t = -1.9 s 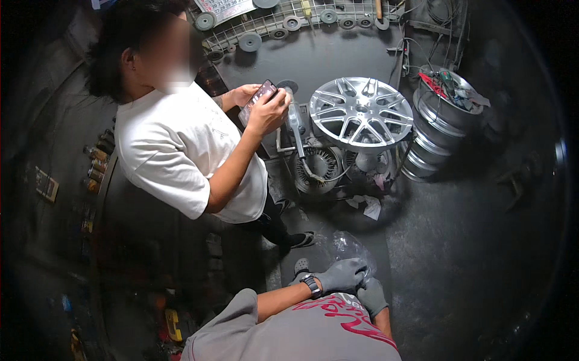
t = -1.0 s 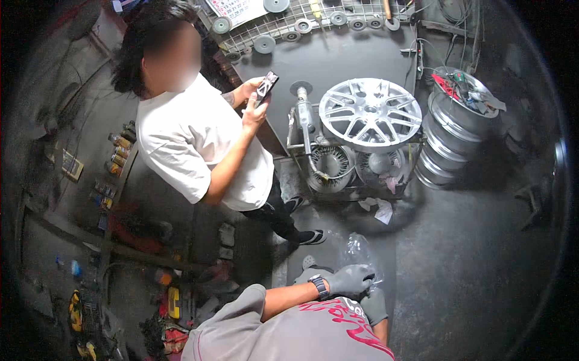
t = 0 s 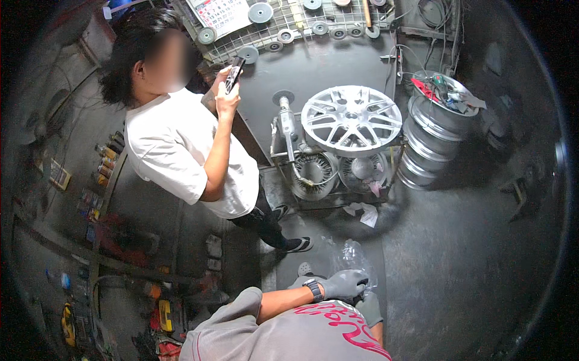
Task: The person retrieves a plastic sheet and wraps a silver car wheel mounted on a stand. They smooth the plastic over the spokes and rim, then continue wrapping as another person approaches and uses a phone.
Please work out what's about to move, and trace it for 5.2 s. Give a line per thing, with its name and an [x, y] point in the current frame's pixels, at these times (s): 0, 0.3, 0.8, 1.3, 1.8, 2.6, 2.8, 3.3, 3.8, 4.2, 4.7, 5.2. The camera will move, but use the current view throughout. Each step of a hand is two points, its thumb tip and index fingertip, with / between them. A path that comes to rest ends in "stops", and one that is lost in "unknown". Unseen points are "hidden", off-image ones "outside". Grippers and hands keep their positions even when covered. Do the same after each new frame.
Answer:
clear plastic sheet: [355, 258] [355, 259] [349, 260] stops
left hand: [362, 286]/[365, 280] [361, 288]/[364, 281] [355, 288]/[359, 279] [355, 288]/[359, 279] [353, 288]/[358, 280] stops

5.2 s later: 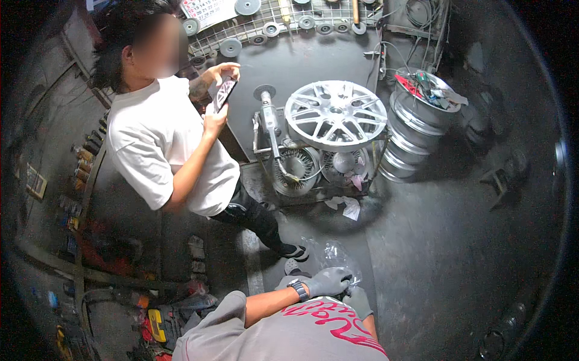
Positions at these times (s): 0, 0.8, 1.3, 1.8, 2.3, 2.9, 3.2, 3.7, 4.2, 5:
clear plastic sheet: [337, 256] [323, 270] [313, 281] [310, 279] [310, 277] [322, 294] [313, 294] stops
left hand: [348, 283]/[351, 276] [324, 297]/[328, 292] [310, 310]/[315, 305] [310, 307]/[313, 305] [320, 306]/[322, 298] [344, 313]/[344, 309] [339, 311]/[338, 307] stops
right hand: [345, 296]/[345, 293] [318, 310]/[322, 306] [308, 315]/[315, 311] [311, 318]/[313, 313] [319, 317]/[324, 313] [346, 321]/[346, 316] [340, 318]/[342, 313] stops

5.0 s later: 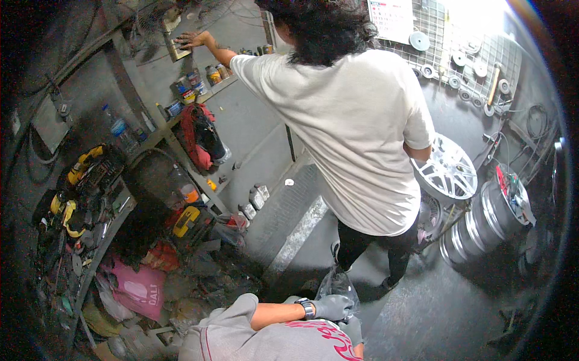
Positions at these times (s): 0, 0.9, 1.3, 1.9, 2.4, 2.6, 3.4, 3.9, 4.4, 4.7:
clear plastic sheet: [337, 285] [339, 288] [343, 291] [358, 299] [356, 284] [354, 280] stops
left hand: [348, 311]/[348, 309] [347, 315]/[347, 311] [341, 322]/[347, 314] [353, 321]/[355, 318] [352, 303]/[354, 302] [349, 296]/[351, 297] [341, 288]/[342, 288] stops
right hand: [338, 323]/[341, 320] [336, 325]/[339, 321] [337, 337]/[340, 332] [336, 331]/[340, 327] [338, 316]/[341, 315] [335, 311]/[339, 311] [329, 303]/[333, 301] [331, 298]/[333, 298] [330, 300]/[332, 299] [328, 302]/[331, 301]

